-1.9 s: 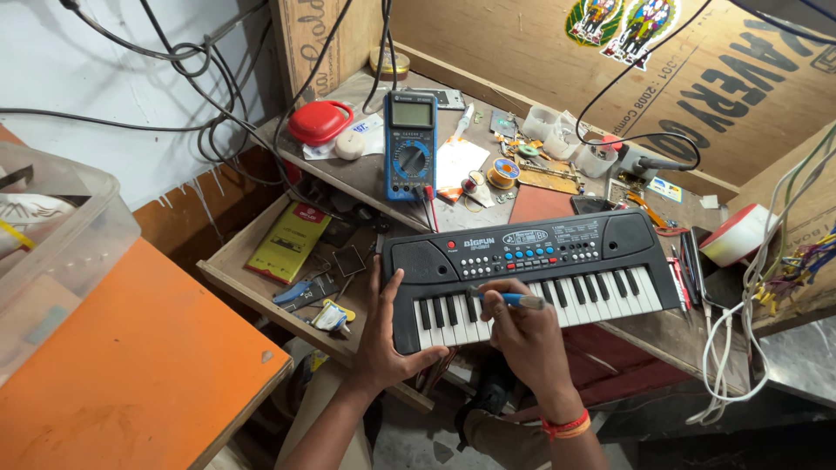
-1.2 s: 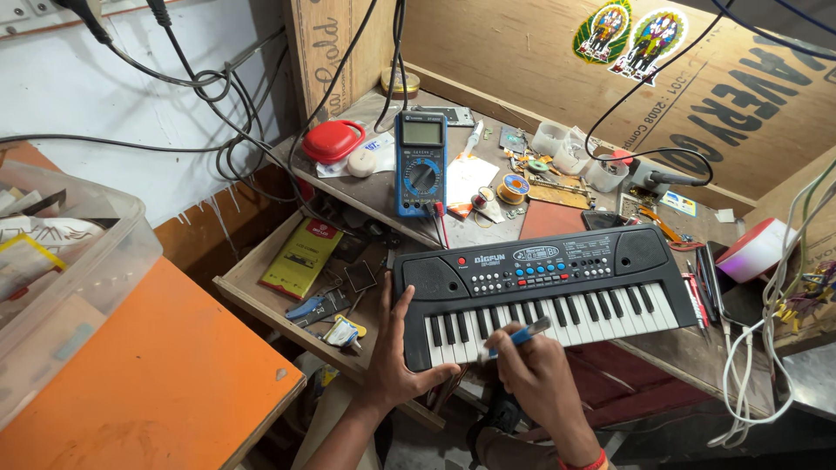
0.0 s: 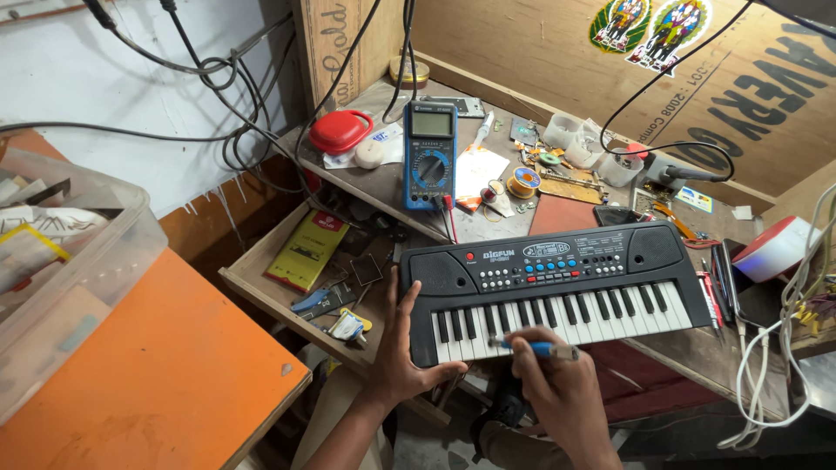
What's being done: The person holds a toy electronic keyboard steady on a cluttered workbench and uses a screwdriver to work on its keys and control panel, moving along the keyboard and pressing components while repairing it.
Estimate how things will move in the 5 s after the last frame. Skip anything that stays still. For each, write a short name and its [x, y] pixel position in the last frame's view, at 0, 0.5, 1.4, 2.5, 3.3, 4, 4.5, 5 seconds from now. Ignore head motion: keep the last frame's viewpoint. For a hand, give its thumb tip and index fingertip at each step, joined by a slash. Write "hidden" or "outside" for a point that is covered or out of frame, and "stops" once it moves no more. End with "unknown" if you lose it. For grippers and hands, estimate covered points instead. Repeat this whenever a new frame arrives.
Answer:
blue-handled pen-like tool: [534, 347] [526, 370] [494, 318] [492, 325] [479, 309] [481, 313] [490, 356] [510, 363]
left hand: [465, 372]/[415, 280] [467, 374]/[416, 279] [466, 374]/[416, 279] [465, 382]/[416, 278] [465, 381]/[413, 278] [464, 383]/[411, 277] [464, 385]/[413, 279] [460, 398]/[411, 279]
right hand: [515, 343]/[508, 348] [511, 360]/[503, 369] [485, 322]/[476, 321] [476, 327]/[469, 336] [464, 306]/[457, 314] [474, 316]/[467, 323] [474, 354]/[466, 358] [492, 357]/[479, 360]

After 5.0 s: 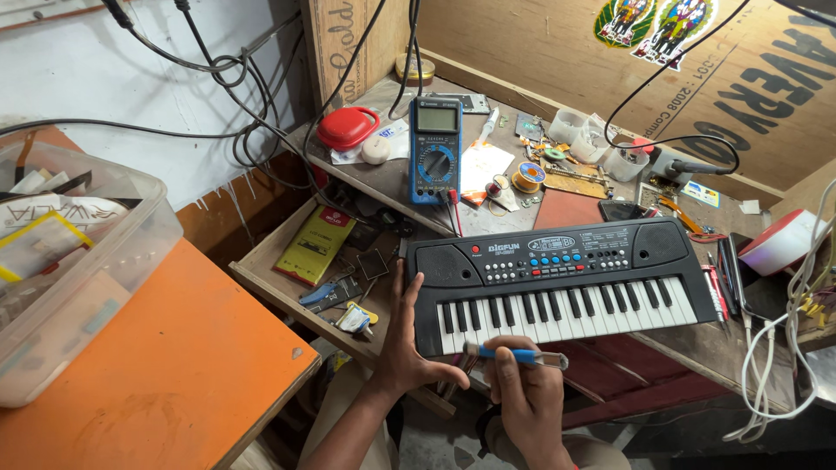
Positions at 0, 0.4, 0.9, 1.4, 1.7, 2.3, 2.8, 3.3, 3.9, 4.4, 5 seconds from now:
blue-handled pen-like tool: [515, 355] [490, 341] [469, 332] [465, 336] [466, 331] [467, 322] [459, 329] [449, 330] [449, 328] [495, 375] [634, 374]
left hand: [465, 389]/[417, 273] [467, 389]/[418, 274] [403, 360]/[410, 267] [399, 358]/[406, 264] [398, 359]/[406, 264] [400, 358]/[408, 265] [401, 357]/[409, 265] [401, 355]/[409, 265] [401, 355]/[409, 266] [437, 377]/[406, 269] [465, 364]/[410, 268]
right hand: [498, 349]/[484, 352] [472, 341]/[465, 355] [458, 339]/[460, 345] [454, 336]/[452, 336] [454, 330]/[451, 333] [451, 328]/[449, 332] [449, 326]/[446, 329] [445, 328]/[440, 327] [445, 327]/[439, 326] [483, 375]/[475, 378] [611, 355]/[596, 351]

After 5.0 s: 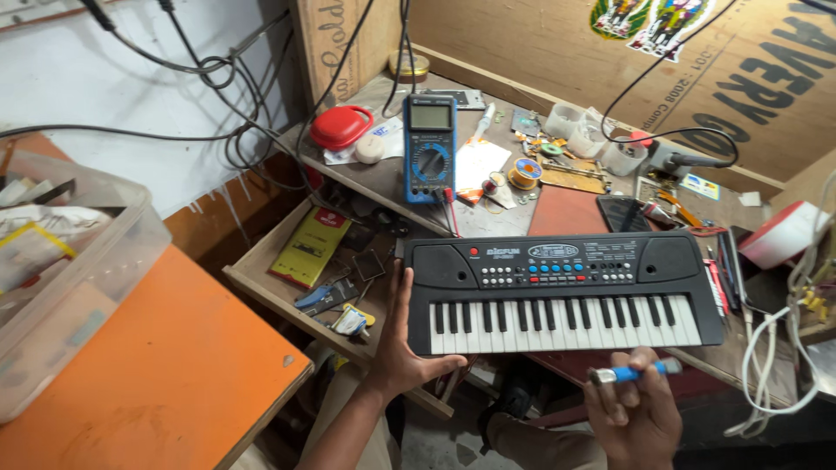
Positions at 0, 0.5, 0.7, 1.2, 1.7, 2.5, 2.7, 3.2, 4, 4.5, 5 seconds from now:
blue-handled pen-like tool: [635, 371] [682, 345] [703, 303] [672, 307] [671, 307] [671, 307] [689, 315] [710, 437] [584, 386] [654, 397] [644, 358]
left hand: [465, 364]/[408, 268] [463, 360]/[412, 271] [462, 360]/[412, 272] [460, 362]/[409, 273] [457, 361]/[407, 272] [457, 357]/[411, 280] [455, 354]/[416, 286] [451, 350]/[418, 292] [458, 348]/[427, 292] [455, 346]/[431, 307] [453, 346]/[425, 317]
right hand: [611, 352]/[596, 348] [684, 338]/[668, 335] [693, 304]/[689, 297] [661, 299]/[666, 286] [659, 301]/[665, 288] [658, 299]/[664, 286] [676, 309]/[681, 300] [702, 424]/[700, 421] [579, 387]/[579, 370] [610, 390]/[635, 377] [611, 358]/[625, 341]

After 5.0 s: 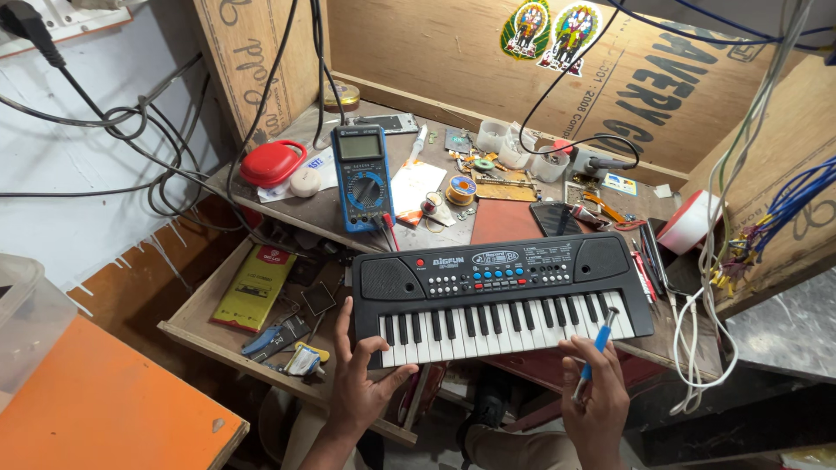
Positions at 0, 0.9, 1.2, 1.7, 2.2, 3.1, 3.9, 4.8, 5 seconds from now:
blue-handled pen-like tool: [594, 352] [486, 310] [464, 297] [479, 293] [469, 277] [488, 283] [488, 277] [526, 282] [534, 277]
right hand: [565, 356]/[576, 339] [482, 311]/[484, 294] [462, 288]/[460, 287] [470, 288]/[470, 286] [467, 273]/[468, 276] [473, 279]/[476, 279] [492, 267]/[491, 271] [508, 277]/[509, 277] [515, 276]/[515, 277]

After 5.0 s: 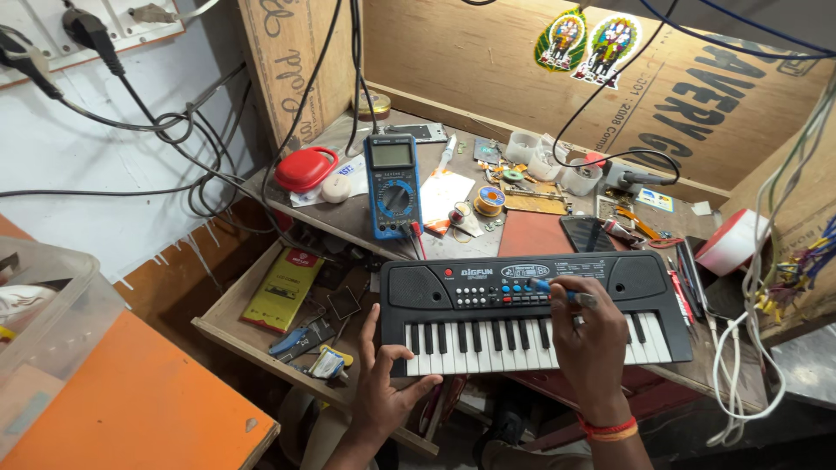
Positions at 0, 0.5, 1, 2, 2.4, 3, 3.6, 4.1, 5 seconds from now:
blue-handled pen-like tool: [562, 292] [581, 302] [575, 306] [552, 299] [541, 289] [572, 281] [569, 276] [582, 283] [602, 286]
right hand: [541, 290]/[541, 290] [560, 296]/[559, 295] [570, 300]/[570, 299] [558, 292]/[555, 292] [553, 279]/[550, 281] [577, 268]/[573, 269] [563, 275]/[559, 276] [577, 275]/[575, 276] [590, 281]/[586, 281]

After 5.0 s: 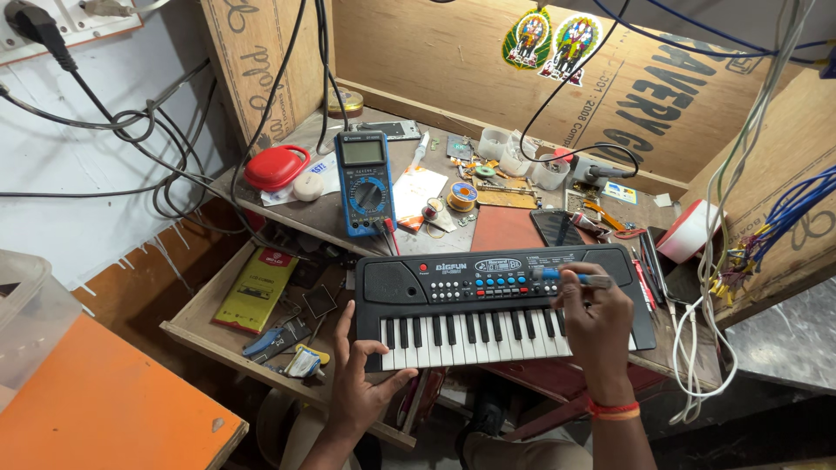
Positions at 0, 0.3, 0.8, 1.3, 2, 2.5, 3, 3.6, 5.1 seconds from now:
black toy electronic keyboard: [502, 305] [502, 307] [496, 306] [486, 309] [480, 310] [485, 307] stops
blue-handled pen-like tool: [572, 277] [576, 281] [621, 286] [638, 294] [611, 277] [613, 286] [593, 241] [589, 225] [633, 251]
left hand: [415, 372]/[383, 348] [413, 373]/[382, 348] [408, 374]/[374, 344] [404, 377]/[362, 323] [398, 379]/[356, 325] [403, 376]/[360, 323] stops
right hand: [561, 272]/[557, 272] [564, 272]/[561, 273] [618, 277]/[613, 275] [633, 285]/[628, 284] [607, 280]/[607, 267] [612, 285]/[604, 277] [587, 236]/[589, 236] [579, 232]/[579, 227] [646, 241]/[633, 245]

